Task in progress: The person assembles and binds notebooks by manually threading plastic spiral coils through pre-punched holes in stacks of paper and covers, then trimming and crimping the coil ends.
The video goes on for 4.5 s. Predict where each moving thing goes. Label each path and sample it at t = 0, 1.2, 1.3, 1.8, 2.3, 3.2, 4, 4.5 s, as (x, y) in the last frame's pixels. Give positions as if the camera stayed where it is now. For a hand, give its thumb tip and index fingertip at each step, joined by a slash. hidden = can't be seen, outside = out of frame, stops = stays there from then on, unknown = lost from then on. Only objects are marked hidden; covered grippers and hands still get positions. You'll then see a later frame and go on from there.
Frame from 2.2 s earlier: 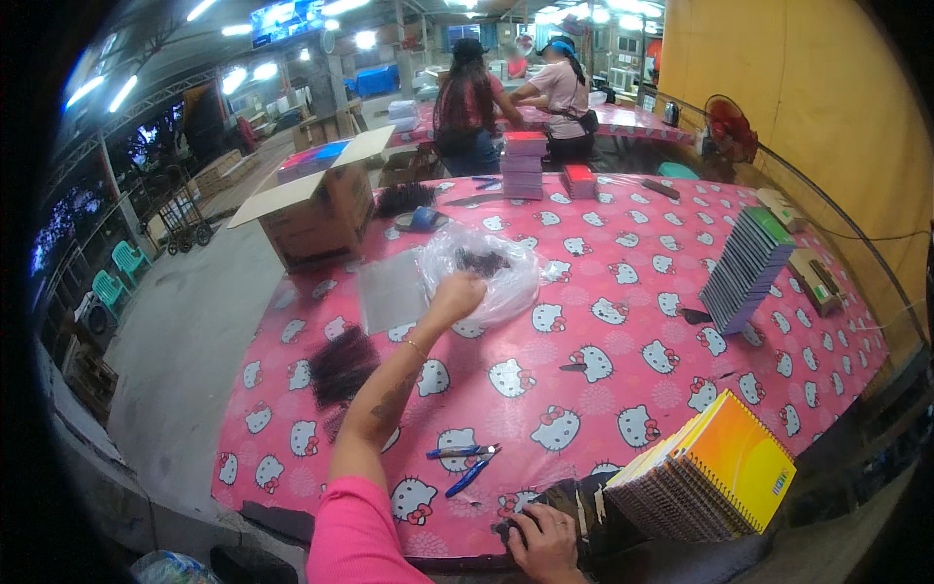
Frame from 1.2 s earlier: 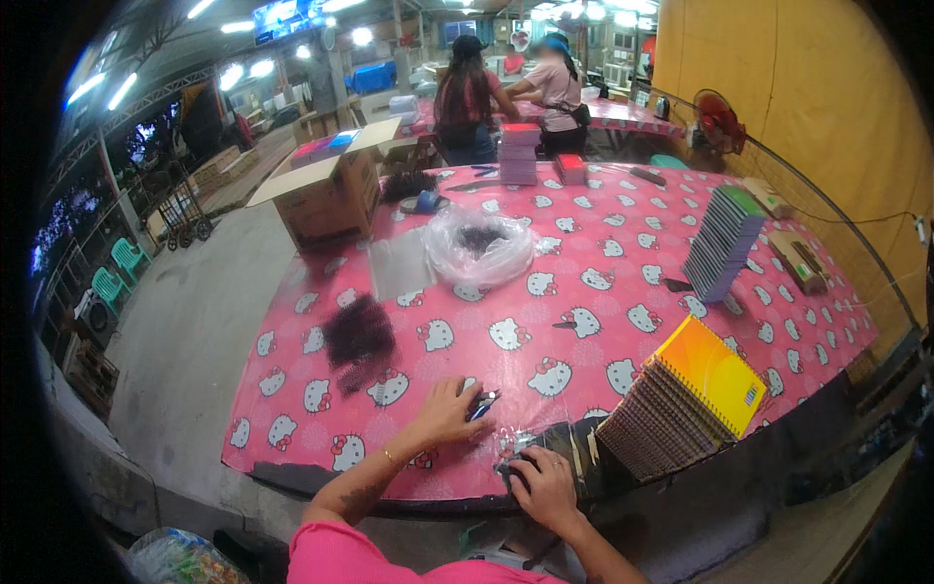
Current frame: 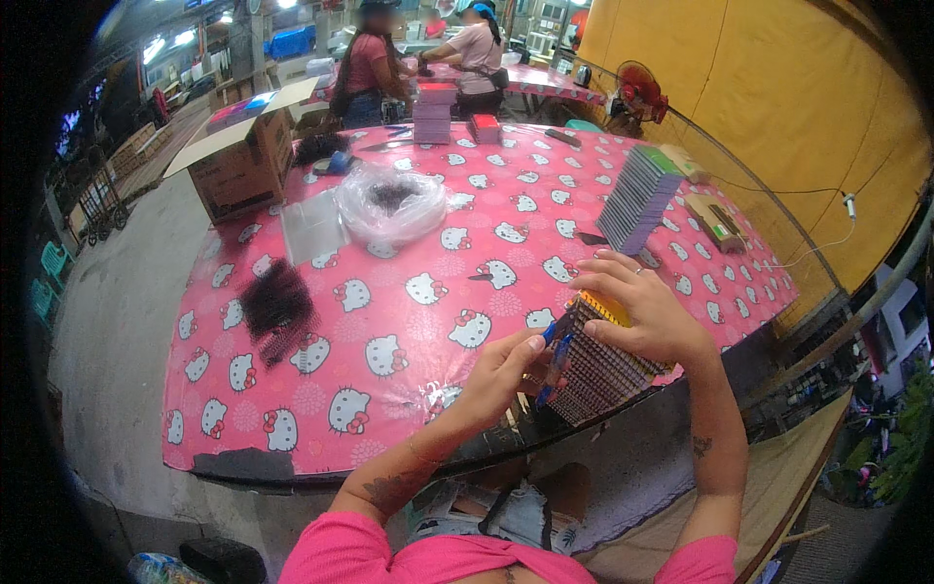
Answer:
blue-handled cutting pliers: (556, 342) (539, 350) (543, 348) (549, 350) (545, 342) (537, 356) stops
left hand: (536, 336)/(559, 341) (523, 348)/(544, 347) (520, 347)/(543, 343) (527, 352)/(550, 351) (543, 355)/(542, 327) (516, 357)/(539, 359) (530, 366)/(546, 361) (539, 367)/(534, 348)

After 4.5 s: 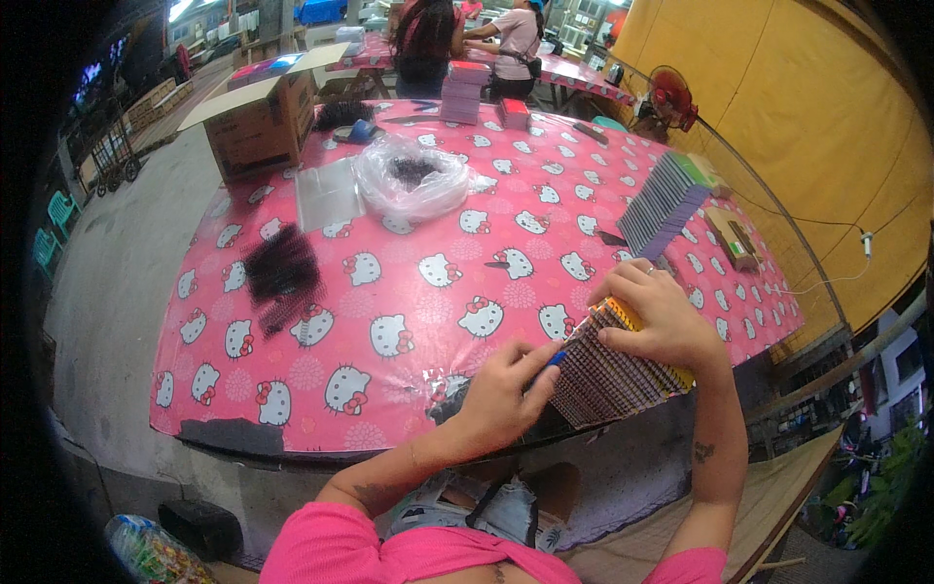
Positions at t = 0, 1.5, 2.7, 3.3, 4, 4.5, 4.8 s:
blue-handled cutting pliers: (558, 356) (540, 377) (543, 378) (535, 387) stops
left hand: (555, 368)/(550, 347) (533, 377)/(546, 377) (538, 386)/(545, 360) (526, 387)/(539, 383) (531, 389)/(536, 369) (526, 387)/(531, 375) (523, 382)/(533, 377)

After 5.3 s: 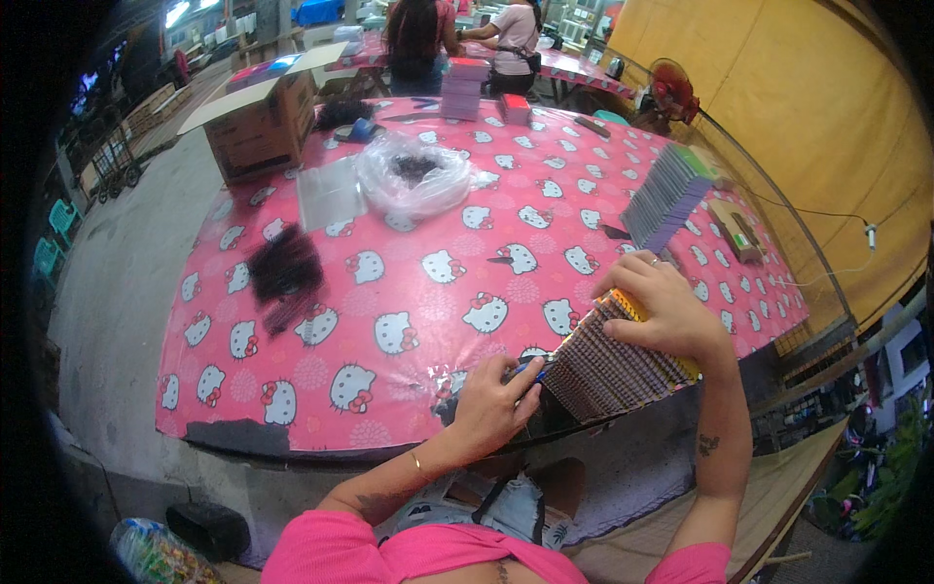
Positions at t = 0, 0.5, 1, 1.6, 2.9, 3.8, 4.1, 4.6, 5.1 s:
blue-handled cutting pliers: (536, 377) (532, 380) (529, 384) (526, 388) (525, 389) (520, 400) stops
left hand: (532, 383)/(540, 358) (532, 387)/(535, 363) (527, 382)/(528, 366) (519, 386)/(527, 381) (524, 395)/(524, 376) (514, 390)/(515, 405) (508, 387)/(519, 399) stops

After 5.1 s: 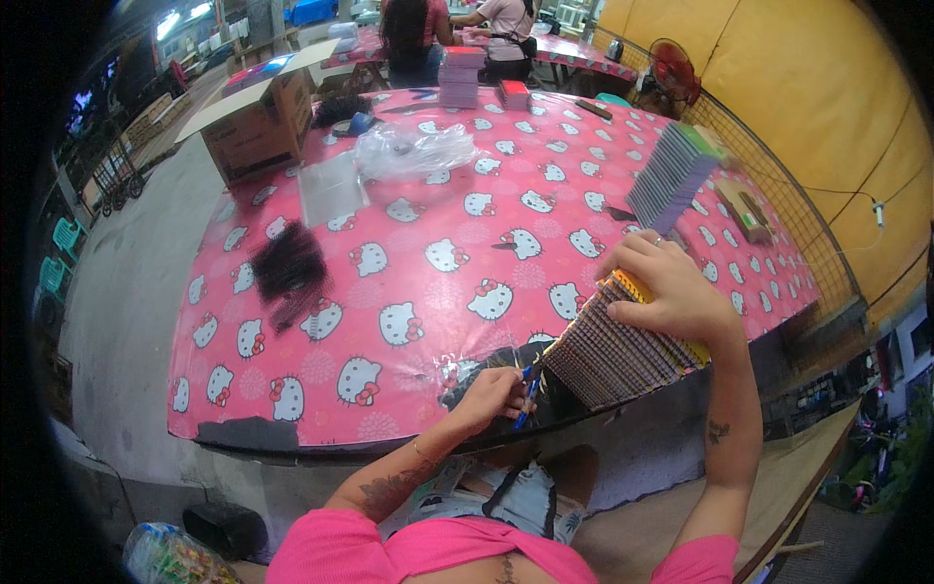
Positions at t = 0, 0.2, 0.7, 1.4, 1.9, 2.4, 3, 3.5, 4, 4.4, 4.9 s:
blue-handled cutting pliers: (527, 387) (524, 385) (527, 385) (526, 386) (535, 371) (523, 386) (531, 369) (514, 356) (440, 319) stops
stack of yellow spiral notebooks: (620, 343) (620, 343) (620, 343) (620, 343) (620, 343) (620, 343) (620, 343) (620, 343) (633, 327) (628, 299) (616, 284)
left hand: (519, 373)/(528, 384) (520, 374)/(527, 384) (518, 372)/(527, 385) (516, 371)/(523, 384) (534, 381)/(525, 376) (516, 369)/(522, 384) (531, 383)/(518, 376) (506, 356)/(504, 359) (567, 396)/(560, 370) (559, 328)/(564, 324) (541, 329)/(541, 314)
right hand: (616, 312)/(613, 278) (614, 312)/(611, 276) (614, 314)/(611, 277) (615, 312)/(611, 276) (614, 314)/(612, 274) (613, 311)/(610, 275) (619, 276)/(603, 234) (756, 250)/(732, 236) (645, 350)/(629, 338) (630, 363)/(612, 361) (604, 348)/(614, 324)

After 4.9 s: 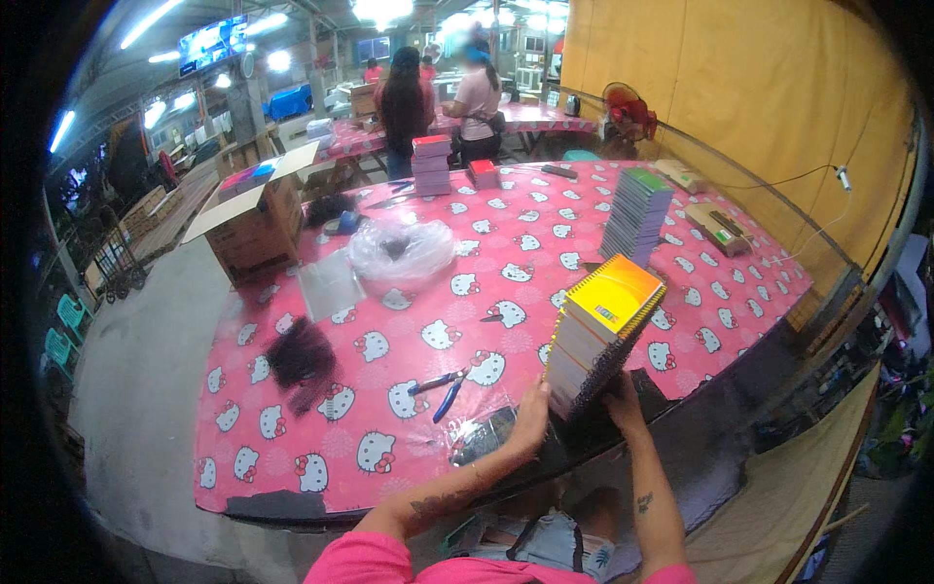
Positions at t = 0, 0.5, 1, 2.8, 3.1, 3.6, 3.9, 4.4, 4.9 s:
blue-handled cutting pliers: (445, 388) (445, 388) (445, 388) (575, 346) (572, 350) (570, 348) (570, 356) stops
stack of yellow spiral notebooks: (601, 333) (605, 348) (610, 360) stops
left hand: (542, 386)/(542, 373) (547, 368)/(563, 369) (529, 364)/(527, 351) (573, 331)/(589, 341) (580, 339)/(592, 350) (572, 336)/(584, 345) (576, 349)/(583, 364) (572, 343)/(586, 355) (568, 349)/(582, 360)
right hand: (607, 393)/(611, 370) (597, 445)/(609, 420) (643, 435)/(651, 407) (565, 297)/(567, 288) (567, 291)/(569, 283) (563, 308)/(576, 291) (560, 303)/(571, 287) (566, 301)/(579, 291) (564, 304)/(578, 295)

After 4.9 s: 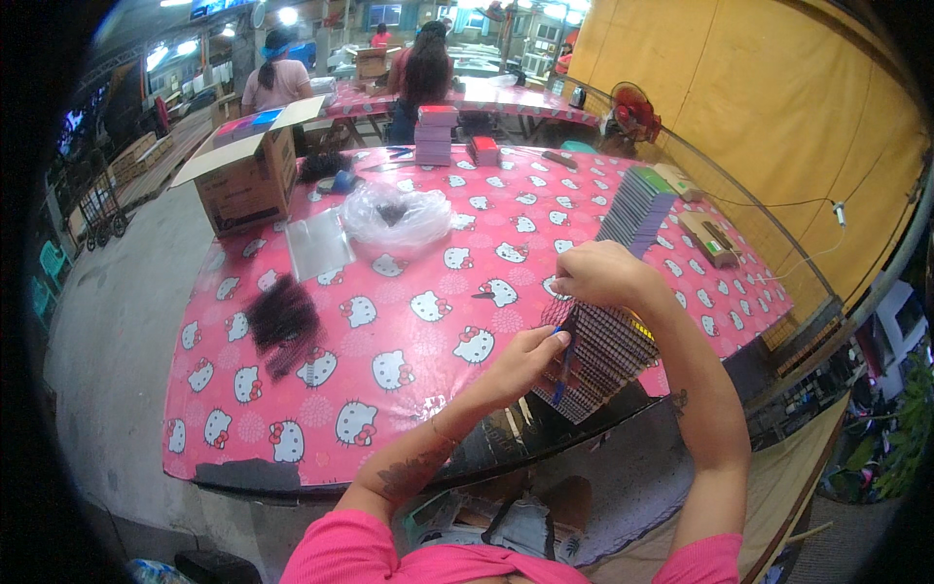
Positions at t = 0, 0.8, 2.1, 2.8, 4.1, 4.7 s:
blue-handled cutting pliers: (563, 340) (563, 340) (562, 344) (557, 345) (552, 354) (546, 355)
left hand: (562, 333)/(573, 346) (564, 335)/(567, 349) (563, 337)/(569, 345) (562, 339)/(568, 348) (558, 351)/(562, 361) (552, 349)/(558, 363)
right hand: (561, 288)/(575, 280) (552, 303)/(568, 281) (555, 311)/(567, 285) (561, 301)/(563, 296) (555, 314)/(554, 307) (545, 313)/(548, 312)

